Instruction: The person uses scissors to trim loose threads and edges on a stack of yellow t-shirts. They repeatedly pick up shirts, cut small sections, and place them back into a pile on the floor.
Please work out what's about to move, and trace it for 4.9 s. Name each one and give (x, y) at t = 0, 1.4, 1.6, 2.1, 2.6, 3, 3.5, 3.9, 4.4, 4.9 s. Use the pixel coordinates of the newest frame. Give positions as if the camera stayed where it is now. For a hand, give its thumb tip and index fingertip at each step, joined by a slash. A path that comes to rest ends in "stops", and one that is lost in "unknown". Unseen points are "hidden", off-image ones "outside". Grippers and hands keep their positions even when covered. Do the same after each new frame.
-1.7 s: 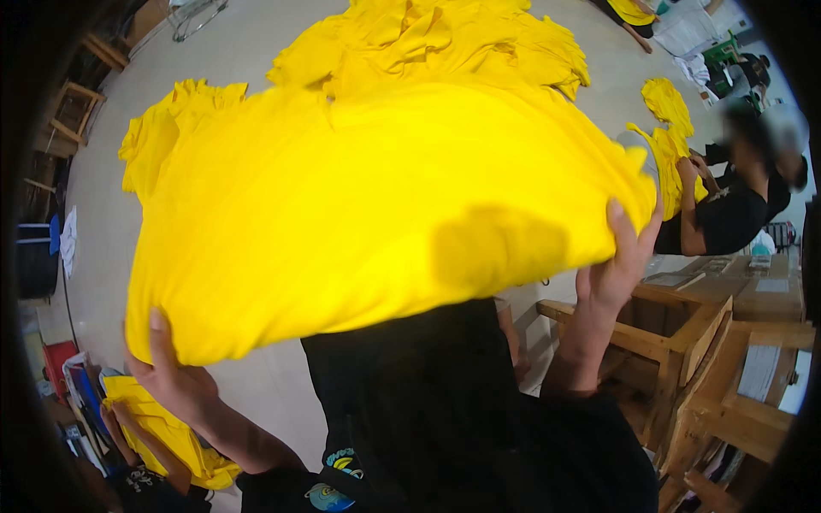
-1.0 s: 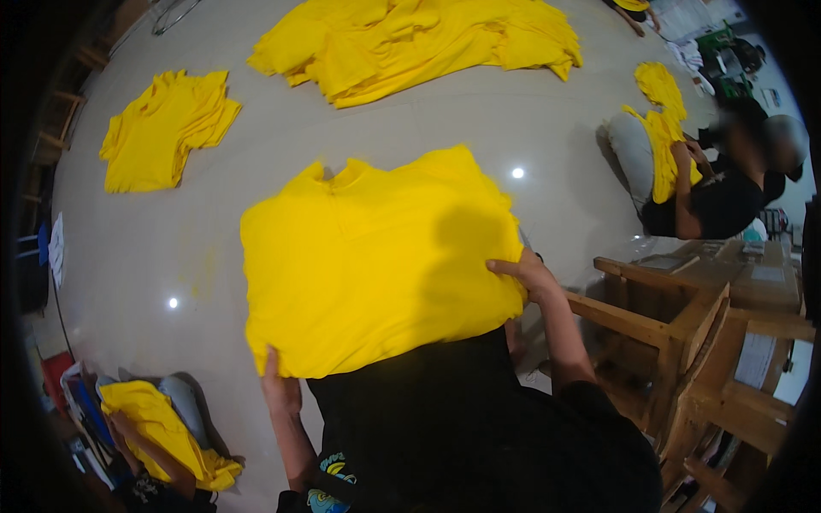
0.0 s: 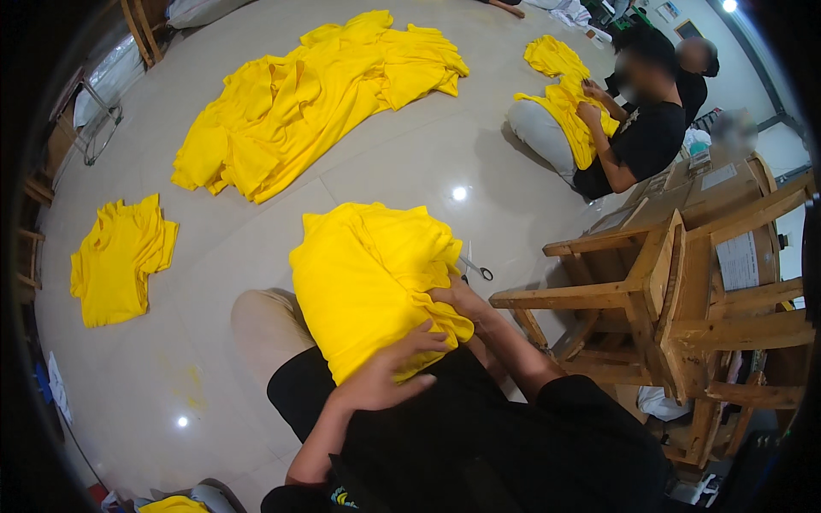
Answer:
stack of yellow t-shirts: (378, 285) (491, 133) (492, 158) (467, 167) stops
stack of yellow t-shirts: (263, 124) (263, 124) (263, 124) (263, 124) (263, 124) (245, 144) (247, 145) (234, 148) (253, 175) (263, 170)
left hand: (421, 372)/(434, 341) (287, 335)/(301, 320) (291, 330)/(308, 317) (286, 328)/(305, 315) (281, 324)/(305, 312) (289, 287)/(306, 281) (277, 224)/(286, 228) (273, 211)/(288, 209) (220, 230)/(229, 220) (205, 232)/(199, 240)
right hand: (420, 294)/(411, 267) (547, 153)/(545, 156) (545, 186)/(554, 186) (465, 160)/(472, 150) (319, 134)/(323, 135) (327, 127)/(323, 120) (327, 109)/(318, 112) (308, 121)/(312, 117) (337, 198)/(334, 192) (358, 181)/(353, 181)

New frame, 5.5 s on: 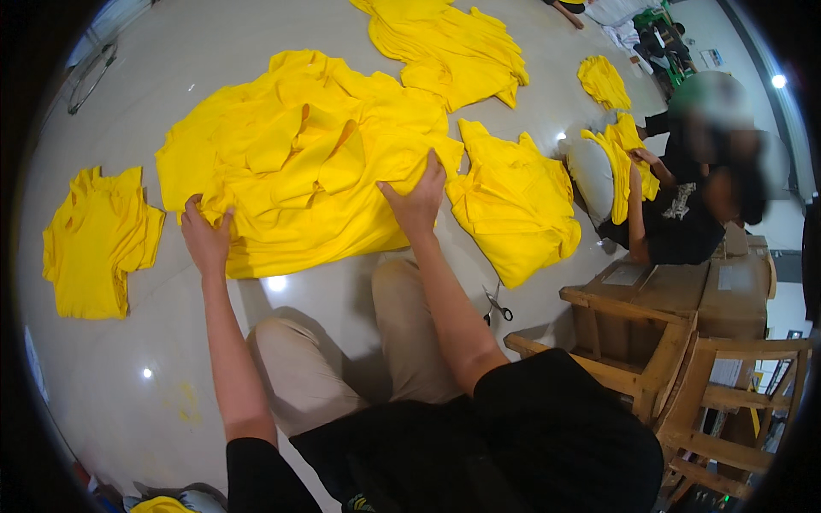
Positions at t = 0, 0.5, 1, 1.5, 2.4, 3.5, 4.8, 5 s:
stack of yellow t-shirts: (308, 167) (308, 157) (307, 155) (313, 151) (367, 359) (362, 352) stops
black-handled scissors: (494, 304) (494, 304) (494, 304) (494, 304) (494, 304) hidden (362, 373) (342, 401)
left hand: (224, 210)/(197, 195) (119, 158)/(107, 157) (196, 212)/(174, 210) (209, 192)/(218, 190) (265, 469)/(241, 451) (334, 394)/(323, 383) (313, 382)/(319, 373) (318, 369)/(333, 362)
right hand: (389, 180)/(426, 159) (424, 102)/(438, 98) (396, 180)/(426, 171) (385, 162)/(393, 156) (484, 373)/(482, 340) (493, 316)/(499, 310) (358, 386)/(338, 344) (348, 404)/(328, 383)

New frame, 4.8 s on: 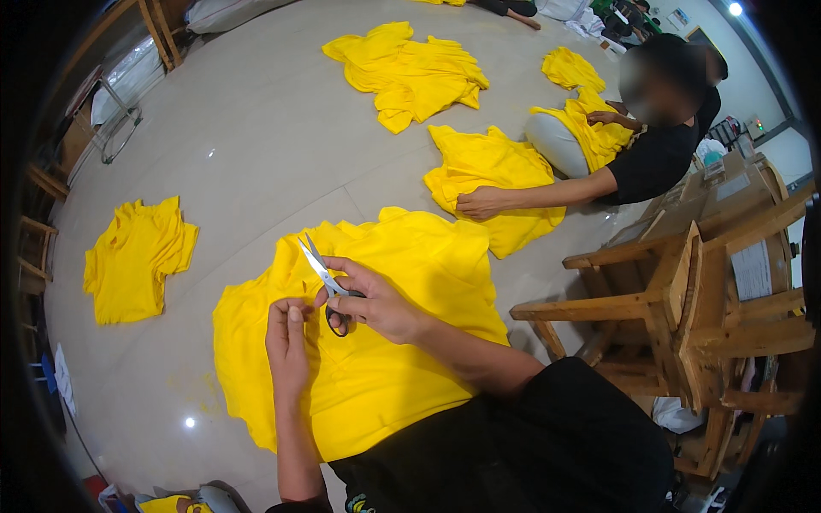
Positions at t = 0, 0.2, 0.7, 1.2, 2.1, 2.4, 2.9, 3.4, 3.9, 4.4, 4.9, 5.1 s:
black-handled scissors: (330, 285) (312, 309) (318, 328) (369, 295) (470, 218) (513, 205) (513, 160) (584, 123) (585, 124) (433, 198) (359, 245) (381, 240)
left hand: (297, 307)/(304, 305) (296, 283)/(312, 286) (293, 297)/(320, 310) (342, 339)/(335, 331) (317, 317)/(313, 323) (315, 311)/(311, 319) (304, 311)/(303, 320) (298, 306)/(299, 313) (301, 302)/(302, 306) (312, 300)/(310, 306) (295, 306)/(296, 311) (296, 312)/(295, 313)
right hand: (330, 302)/(317, 273) (321, 320)/(307, 303) (333, 366)/(312, 343) (358, 330)/(358, 299) (465, 212)/(475, 213) (494, 204)/(504, 204) (497, 163)/(509, 163) (579, 131)/(584, 129) (582, 125)/(589, 119) (425, 192)/(431, 190) (339, 258)/(342, 256) (356, 250)/(363, 246)

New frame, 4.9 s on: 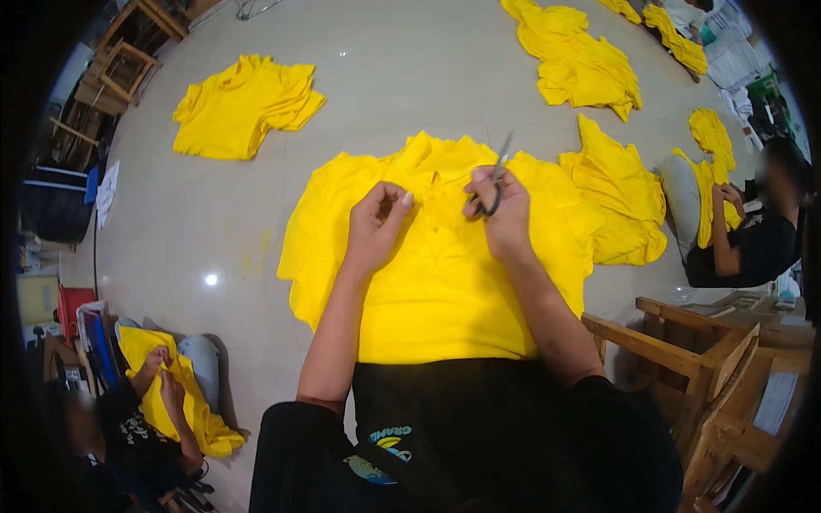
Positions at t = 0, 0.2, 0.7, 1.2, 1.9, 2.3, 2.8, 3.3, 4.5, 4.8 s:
black-handled scissors: (496, 173) (519, 179) (513, 187) (489, 250) (475, 247) (492, 236) (510, 229) (501, 246) (494, 283) (488, 277)
left hand: (408, 198)/(405, 204) (407, 204)/(404, 205) (443, 240)/(439, 232) (435, 226)/(430, 224) (435, 224)/(431, 224) (293, 208)/(293, 197) (414, 272)/(405, 254) (421, 274)/(416, 274) (447, 267)/(439, 264) (443, 264)/(438, 261)
right hand: (474, 174)/(475, 175) (495, 175)/(499, 176) (482, 192)/(493, 184) (498, 280)/(502, 253) (491, 267)/(490, 253) (501, 261)/(504, 237) (488, 255)/(504, 229) (488, 276)/(502, 250) (511, 300)/(511, 287) (509, 291)/(502, 279)

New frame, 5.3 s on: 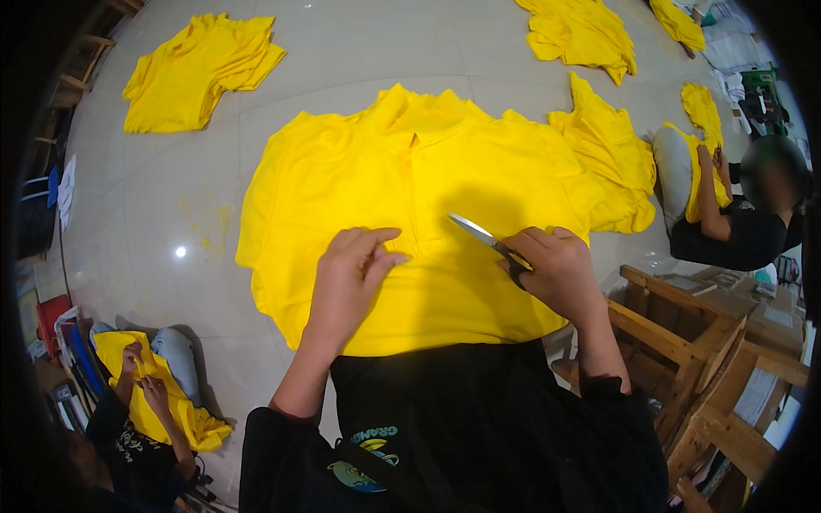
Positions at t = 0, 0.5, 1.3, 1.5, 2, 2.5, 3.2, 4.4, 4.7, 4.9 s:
black-handled scissors: (495, 244) (485, 247) (479, 253) (487, 248) (478, 256) (475, 259) (458, 253) (491, 233) (488, 238) (488, 243)
left hand: (397, 258)/(393, 239) (413, 252)/(408, 245) (405, 255)/(403, 238) (409, 254)/(406, 241) (406, 249)/(402, 245) (399, 241)/(393, 242) (407, 245)/(402, 244) stops
right hand: (509, 266)/(508, 250) (499, 268)/(502, 254) (499, 274)/(500, 258) (509, 272)/(509, 255) (500, 279)/(499, 260) (495, 281)/(498, 263) (481, 263)/(480, 255) (499, 261)/(508, 243) (498, 267)/(505, 247) (503, 270)/(506, 249)

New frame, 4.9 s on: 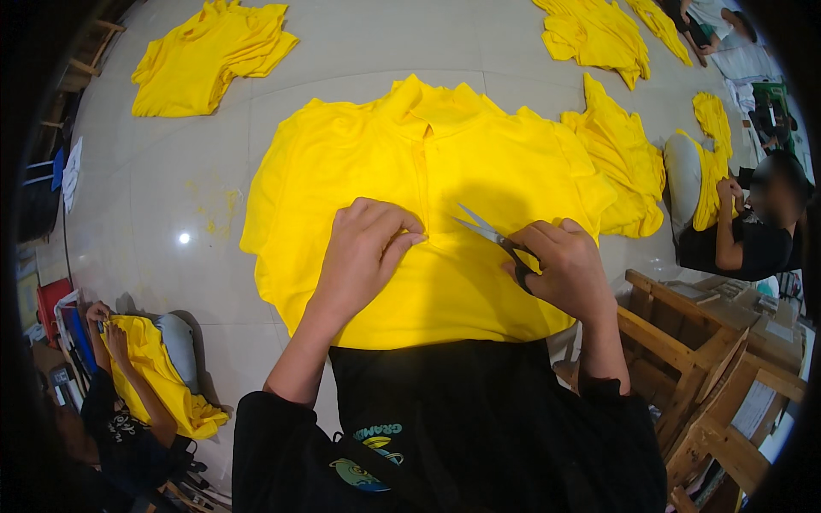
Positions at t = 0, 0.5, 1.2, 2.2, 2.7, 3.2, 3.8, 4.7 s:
black-handled scissors: (498, 239) (498, 242) (495, 249) (485, 259) (480, 251) (467, 241) (488, 246) (469, 243)
left hand: (415, 240)/(412, 237) (416, 234)/(413, 233) (419, 238)/(417, 234) (428, 228)/(419, 224) (428, 227)/(422, 224) (430, 226)/(424, 225) (409, 223)/(406, 218) (416, 227)/(412, 225)
right hand: (512, 267)/(516, 246) (514, 272)/(516, 249) (516, 274)/(517, 258) (518, 274)/(505, 264) (518, 266)/(503, 253) (496, 255)/(487, 245) (519, 263)/(508, 250) (502, 260)/(492, 248)

